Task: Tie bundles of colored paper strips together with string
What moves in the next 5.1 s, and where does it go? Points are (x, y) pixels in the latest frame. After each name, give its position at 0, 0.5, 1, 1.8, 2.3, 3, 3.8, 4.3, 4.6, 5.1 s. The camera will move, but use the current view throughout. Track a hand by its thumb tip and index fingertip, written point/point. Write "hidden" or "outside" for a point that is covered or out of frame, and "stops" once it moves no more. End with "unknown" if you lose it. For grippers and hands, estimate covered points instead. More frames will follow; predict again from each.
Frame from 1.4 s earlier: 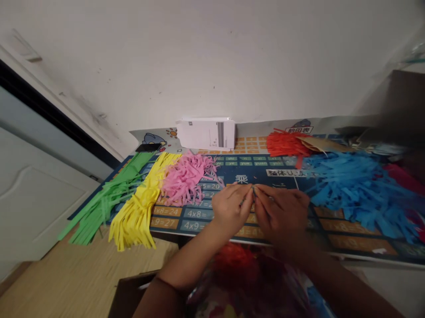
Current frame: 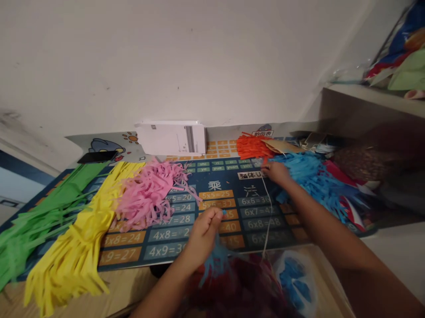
blue fringed paper bundle: (216, 254) (216, 253) (214, 248) (218, 256) (217, 260) (218, 260) (224, 250) (219, 249) (219, 250) (215, 241)
white string: (270, 210) (268, 205) (267, 202) (259, 196) stops
left hand: (220, 210)/(222, 222) (221, 208)/(222, 214) (223, 208)/(225, 213) (232, 217)/(233, 218) (240, 232)/(236, 221) (232, 227)/(236, 228) (233, 222)/(238, 223) (238, 222)/(232, 224) (236, 218)/(237, 219) (218, 210)/(214, 211)
right hand: (264, 168)/(262, 171) (264, 167)/(262, 166) (260, 166)/(257, 164) (238, 217)/(236, 216) (237, 226)/(237, 220) (241, 222)/(239, 218) (243, 219)/(238, 217) (275, 151)/(276, 151) (271, 140)/(274, 146) (234, 212)/(232, 214)

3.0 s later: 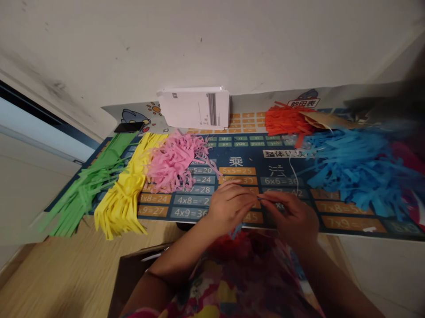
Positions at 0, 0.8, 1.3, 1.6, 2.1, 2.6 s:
blue fringed paper bundle: (236, 230) (242, 222) (237, 220) (237, 221) (234, 213) (235, 215)
left hand: (254, 202)/(258, 204) (255, 198)/(260, 200) (260, 199)/(253, 199) (259, 194)/(258, 195) (240, 184)/(235, 185) (238, 188)/(232, 186)
right hand: (264, 199)/(261, 195) (266, 197)/(260, 194) (319, 123)/(320, 123) (314, 109)/(317, 117) (257, 188)/(254, 190) (252, 193)/(248, 195)

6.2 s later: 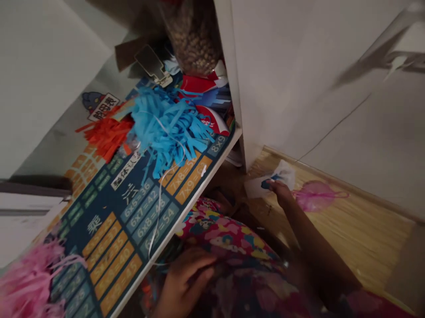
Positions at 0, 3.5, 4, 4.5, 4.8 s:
blue fringed paper bundle: (268, 183) hidden hidden hidden (241, 317)
white plastic bag: (272, 181) hidden hidden outside outside

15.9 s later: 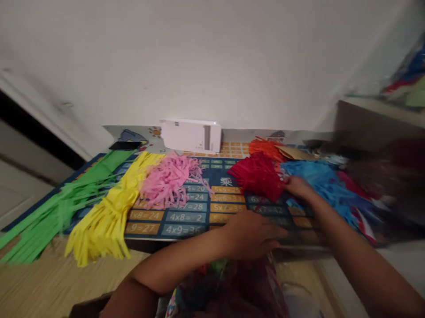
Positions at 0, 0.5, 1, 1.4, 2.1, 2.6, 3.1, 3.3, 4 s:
white string: (262, 200) (274, 199) (300, 197) stops
red fringed paper bundle: (258, 175) (247, 160) (223, 167) (224, 185) (226, 185) (228, 185) (230, 188) (229, 189) (233, 194)
left hand: (282, 247)/(286, 235) (259, 187)/(253, 161) (220, 146)/(225, 153) (232, 161)/(229, 152) (232, 163)/(229, 154) (235, 164)/(233, 156) (235, 165)/(234, 158) (235, 165)/(234, 158) (230, 167)/(235, 161)
right hand: (283, 186)/(288, 190) (254, 150)/(256, 147) (220, 167)/(225, 158) (226, 168)/(231, 161) (230, 167)/(234, 163) (232, 168)/(236, 165) (234, 168)/(237, 166) (235, 168)/(238, 167) (240, 170)/(237, 174)

